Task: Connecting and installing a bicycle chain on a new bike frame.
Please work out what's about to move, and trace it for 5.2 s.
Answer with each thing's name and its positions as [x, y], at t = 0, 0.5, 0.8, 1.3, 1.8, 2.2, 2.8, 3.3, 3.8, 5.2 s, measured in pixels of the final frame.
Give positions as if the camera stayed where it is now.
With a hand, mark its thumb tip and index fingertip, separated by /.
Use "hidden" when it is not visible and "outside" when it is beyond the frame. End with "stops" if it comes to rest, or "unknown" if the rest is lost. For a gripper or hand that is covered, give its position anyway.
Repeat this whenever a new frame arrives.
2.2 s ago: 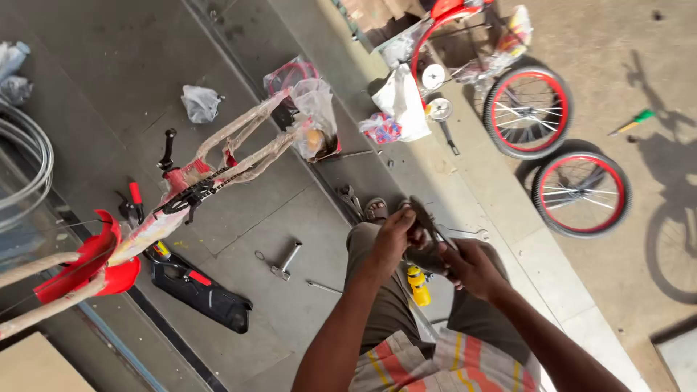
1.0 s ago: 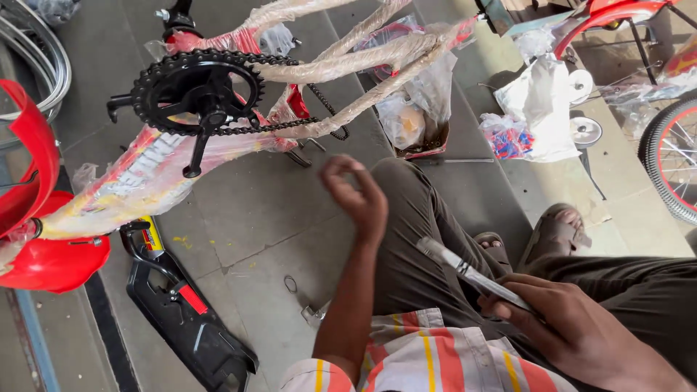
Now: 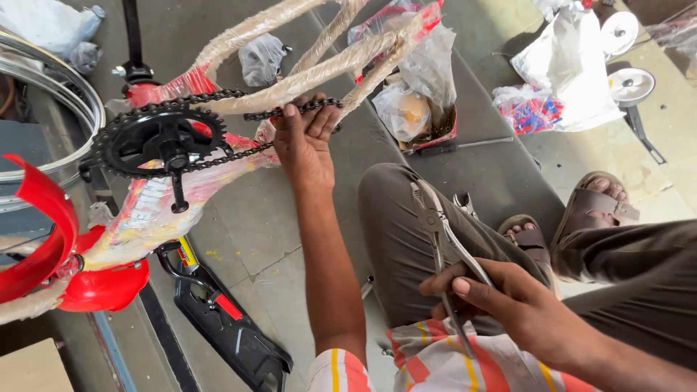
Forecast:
metal pliers: [444, 245] [346, 175] [346, 170] [347, 167] [348, 164] [347, 162] [351, 160] [360, 161] [373, 149] [342, 250]
black bicycle chain: [278, 112] [292, 116] [293, 116] [299, 116] [300, 115] [300, 114] [301, 118] [300, 118] [303, 119] [295, 115]
left hand: [288, 108]/[302, 102] [309, 113]/[322, 106] [309, 114]/[323, 107] [318, 113]/[326, 108] [317, 114]/[325, 107] [319, 112]/[326, 105] [322, 114]/[329, 107] [322, 117]/[330, 109] [324, 115]/[330, 109] [312, 119]/[306, 109]
right hand: [457, 283]/[431, 290] [352, 190]/[334, 208] [351, 187]/[336, 204] [354, 186]/[338, 199] [356, 184]/[339, 199] [355, 185]/[340, 202] [362, 176]/[347, 196] [371, 166]/[362, 192] [382, 179]/[398, 175] [333, 119]/[330, 88]

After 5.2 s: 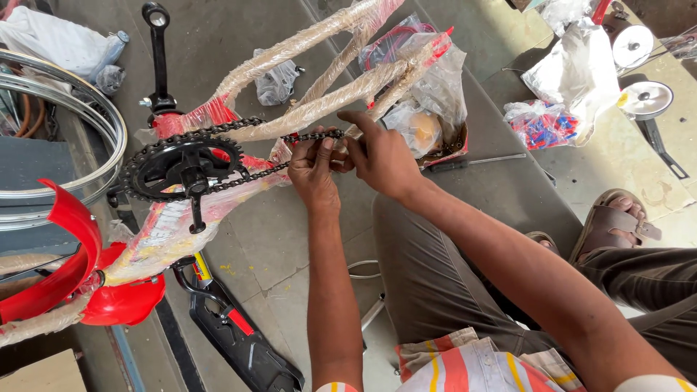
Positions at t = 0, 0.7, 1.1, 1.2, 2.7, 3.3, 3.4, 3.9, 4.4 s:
left hand: [327, 140]/[321, 131] [323, 143]/[318, 140] [324, 144]/[306, 142] [322, 145]/[305, 143] [325, 151]/[319, 145] [325, 151]/[322, 147] [323, 149]/[323, 148] [314, 148]/[316, 150] [315, 151]/[319, 155]
right hand: [349, 142]/[346, 111] [338, 145]/[338, 130] [338, 147]/[340, 133] [337, 150]/[339, 133] [336, 149]/[337, 139] [336, 151]/[338, 138] [337, 152]/[338, 138] [333, 149]/[329, 141] [330, 148]/[330, 140]

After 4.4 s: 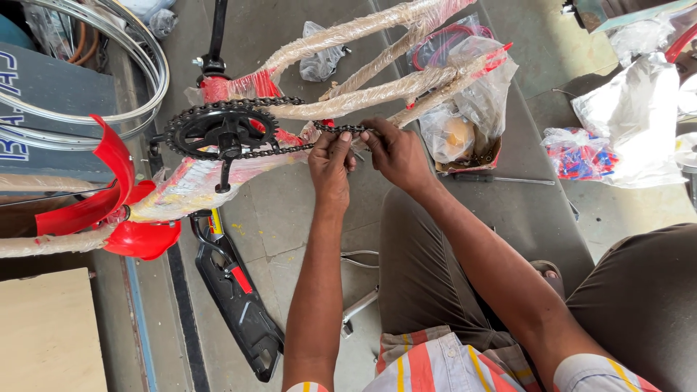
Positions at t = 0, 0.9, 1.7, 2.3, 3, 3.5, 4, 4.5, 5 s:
black bicycle chain: [340, 128] [339, 130] [350, 124] [363, 124] [349, 123] [337, 128] [337, 130] [330, 138] [326, 146]
left hand: [346, 134]/[348, 138] [346, 142]/[348, 142] [352, 240]/[346, 242] [365, 146]/[371, 110] [357, 143]/[356, 112] [347, 146]/[344, 122] [350, 142]/[349, 123] [350, 132]/[346, 115] [345, 135]/[341, 120]
right hand: [361, 134]/[363, 126] [363, 132]/[365, 124] [383, 125]/[375, 121] [390, 120]/[379, 119] [364, 128]/[373, 113] [355, 131]/[364, 121] [358, 130]/[368, 117] [361, 127]/[365, 121] [353, 136]/[359, 127]

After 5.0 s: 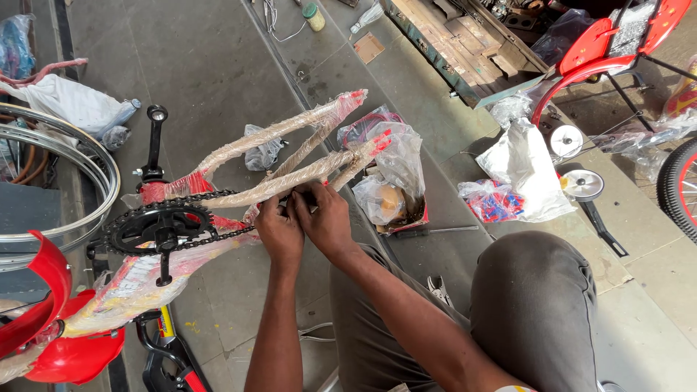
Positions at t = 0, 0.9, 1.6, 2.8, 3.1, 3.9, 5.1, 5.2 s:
black bicycle chain: [274, 207] [269, 210] [312, 219] [298, 211] [301, 209] [298, 211] [291, 202] [293, 202]
left hand: [290, 196]/[285, 184] [285, 202]/[286, 189] [290, 204]/[290, 198] [288, 181]/[292, 167] [290, 183]/[294, 172] [282, 184]/[282, 175] [282, 194]/[286, 170] [280, 196]/[283, 172]
right hand: [296, 195]/[300, 188] [301, 236]/[302, 228] [303, 284]/[306, 283] [312, 182]/[309, 183] [313, 179]/[307, 180] [322, 172]/[317, 170] [295, 191]/[287, 183] [298, 185]/[291, 183]

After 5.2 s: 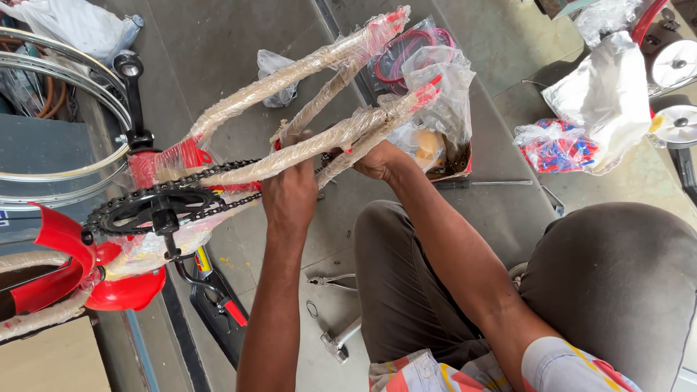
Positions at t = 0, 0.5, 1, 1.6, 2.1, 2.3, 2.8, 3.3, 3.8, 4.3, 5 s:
black bicycle chain: [323, 161] [314, 154] [303, 172] [304, 172] [298, 164] [293, 164] [261, 198] [261, 198] [249, 185] [232, 140] [253, 113]
left hand: [307, 161]/[310, 133] [313, 159]/[308, 146] [309, 190]/[303, 179] [329, 204]/[329, 199] [337, 257]/[331, 254] [336, 253]/[324, 250] [340, 257]/[328, 249] [345, 262]/[329, 248] [345, 267]/[332, 248] [349, 260]/[345, 246] [295, 101]/[269, 85]
right hand: [329, 144]/[320, 137] [336, 141]/[336, 130] [349, 175]/[353, 174] [339, 207]/[335, 197] [358, 180]/[362, 175] [368, 170]/[374, 164] [262, 229]/[260, 221] [255, 131]/[243, 136] [242, 175]/[241, 172] [295, 113]/[293, 100] [315, 88]/[288, 74]

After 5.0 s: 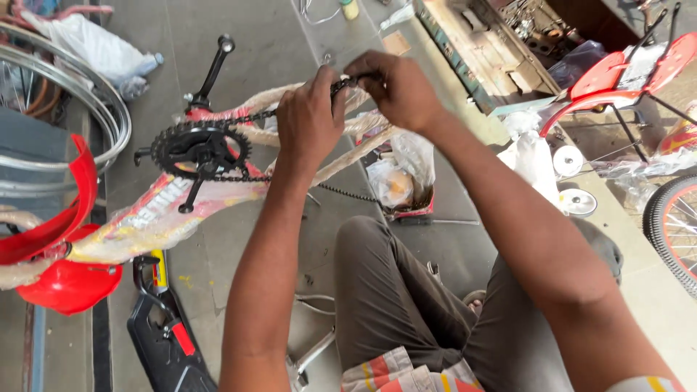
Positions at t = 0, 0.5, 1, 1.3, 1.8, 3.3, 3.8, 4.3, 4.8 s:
black bicycle chain: [310, 98] [323, 97] [328, 107] stops
left hand: [345, 91]/[331, 78] [339, 100]/[330, 91] [332, 110]/[322, 103] [332, 110]/[323, 107] [332, 110]/[325, 109] [335, 109]/[328, 105] stops
right hand: [363, 83]/[349, 71] [366, 90]/[361, 87] [361, 92]/[360, 92] [363, 92]/[361, 90] [371, 92]/[359, 87] [348, 105]/[369, 95] [342, 109]/[373, 96] [341, 109]/[372, 96] [349, 109]/[372, 92]

